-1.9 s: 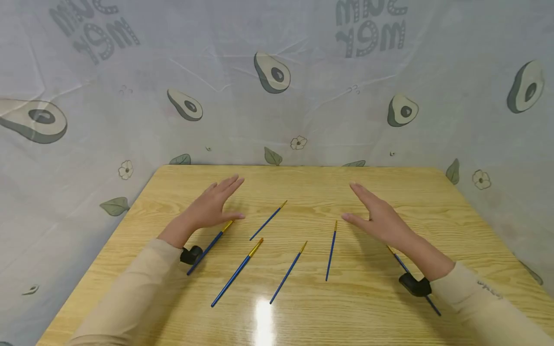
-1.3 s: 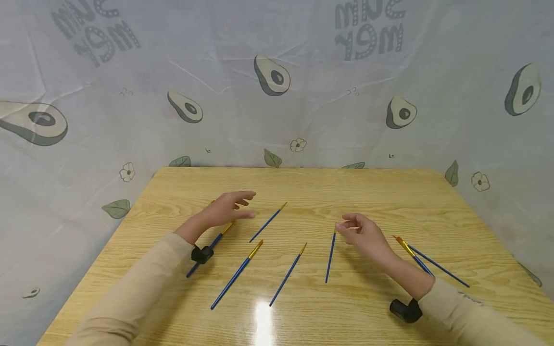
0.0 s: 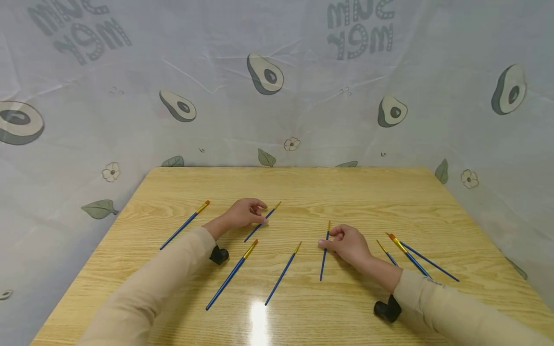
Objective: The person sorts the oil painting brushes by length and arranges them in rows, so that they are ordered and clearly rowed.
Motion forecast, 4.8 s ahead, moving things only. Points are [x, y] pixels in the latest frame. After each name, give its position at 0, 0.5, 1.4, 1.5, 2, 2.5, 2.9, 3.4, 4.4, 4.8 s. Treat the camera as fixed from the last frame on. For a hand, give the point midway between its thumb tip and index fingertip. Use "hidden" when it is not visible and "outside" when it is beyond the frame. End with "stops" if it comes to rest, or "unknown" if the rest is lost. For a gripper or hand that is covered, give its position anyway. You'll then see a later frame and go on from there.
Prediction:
thin blue paintbrush: [263, 221] [263, 221] [261, 219] [262, 219] [261, 219] [255, 212] [255, 208] [253, 204] [252, 193] [255, 193]
thin blue paintbrush: [325, 251] [328, 251] [333, 253] [334, 253] [334, 253] [330, 244] [324, 228] [310, 210] [290, 193] [287, 192]
left hand: [273, 215] [274, 217] [271, 217] [271, 216] [271, 216] [265, 207] [263, 203] [261, 199] [259, 188] [262, 188]
right hand: [330, 239] [329, 241] [332, 242] [332, 242] [332, 242] [329, 231] [323, 216] [312, 199] [294, 182] [290, 182]

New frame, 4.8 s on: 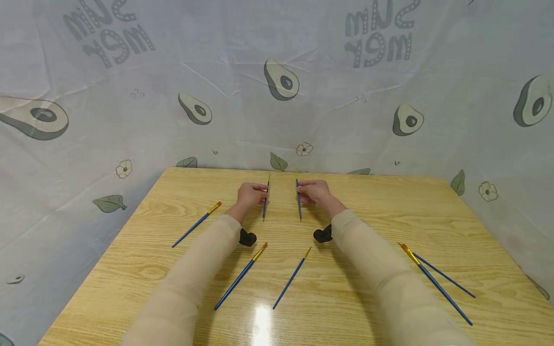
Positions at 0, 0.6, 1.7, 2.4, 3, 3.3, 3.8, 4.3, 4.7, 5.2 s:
left hand: [274, 191] [276, 192] [277, 191] [278, 192] [278, 194] [278, 194] [278, 193] [277, 191] [282, 192] [288, 208]
right hand: [302, 186] [296, 188] [294, 189] [293, 190] [293, 191] [293, 191] [292, 191] [294, 189] [302, 187] [320, 190]

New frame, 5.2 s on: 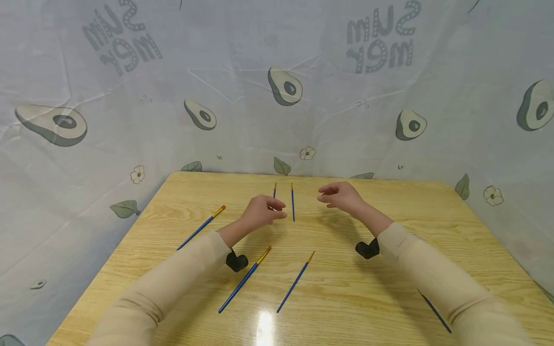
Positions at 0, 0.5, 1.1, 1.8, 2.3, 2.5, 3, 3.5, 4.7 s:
thin blue paintbrush: [296, 282] [296, 282] [296, 282] [295, 282] [296, 282] [296, 281] [296, 281] [295, 279] [299, 268]
left hand: [292, 211] [303, 238] [309, 260] [312, 271] [311, 272] [311, 273] [311, 273] [311, 272] [312, 258]
right hand: [324, 194] [340, 203] [376, 222] [409, 255] [412, 270] [413, 271] [411, 275] [411, 275] [404, 271]

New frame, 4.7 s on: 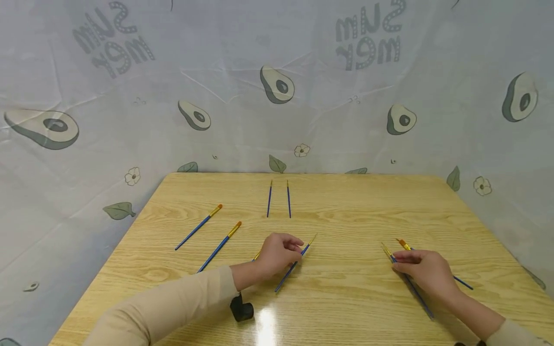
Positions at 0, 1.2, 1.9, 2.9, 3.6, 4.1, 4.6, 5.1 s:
thin blue paintbrush: [296, 262] [303, 237] [305, 212] [307, 197] stops
thin blue paintbrush: [408, 280] [363, 233] [342, 213] [328, 200] stops
left hand: [308, 252] [312, 224] [312, 200] [312, 190] stops
right hand: [397, 262] [361, 215] [343, 198] [329, 189] [327, 189] stops

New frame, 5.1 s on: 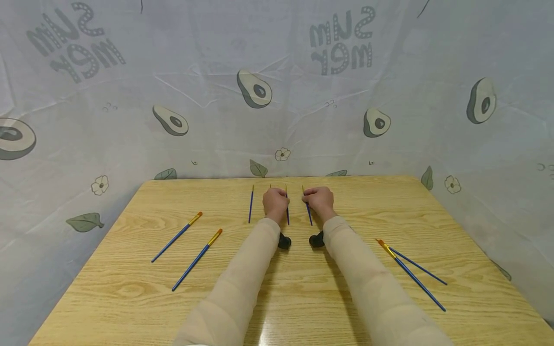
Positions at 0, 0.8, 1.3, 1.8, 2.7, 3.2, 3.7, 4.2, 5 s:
left hand: [293, 196] [293, 196] [293, 196] [293, 196] [295, 197] [290, 210] [271, 228] [233, 228] [213, 247]
right hand: [308, 195] [308, 195] [310, 192] [325, 183] [365, 194] [391, 211] [411, 232] [420, 250] [417, 261]

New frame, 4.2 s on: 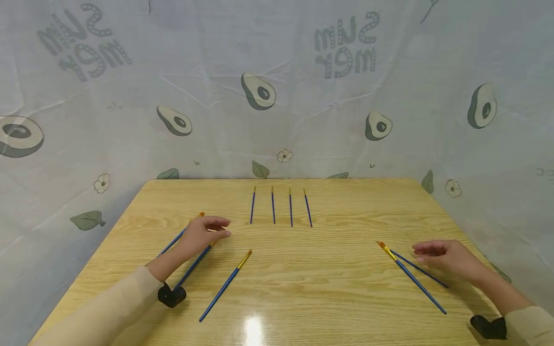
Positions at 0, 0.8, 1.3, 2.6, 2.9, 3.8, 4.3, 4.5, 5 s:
thin blue paintbrush: [413, 264] [412, 264] [412, 263] [413, 259] [406, 246] [375, 217] [359, 207] [350, 204] [333, 203]
wide blue paintbrush with gold ferrule: [199, 259] [199, 259] [199, 259] [203, 251] [210, 246] [252, 251] [279, 253] [289, 254] [305, 258]
left hand: [236, 229] [215, 247] [215, 248] [217, 242] [223, 236] [262, 240] [289, 243] [299, 244] [313, 245]
right hand: [420, 253] [418, 263] [417, 263] [416, 258] [409, 246] [378, 215] [361, 206] [354, 205] [338, 204]

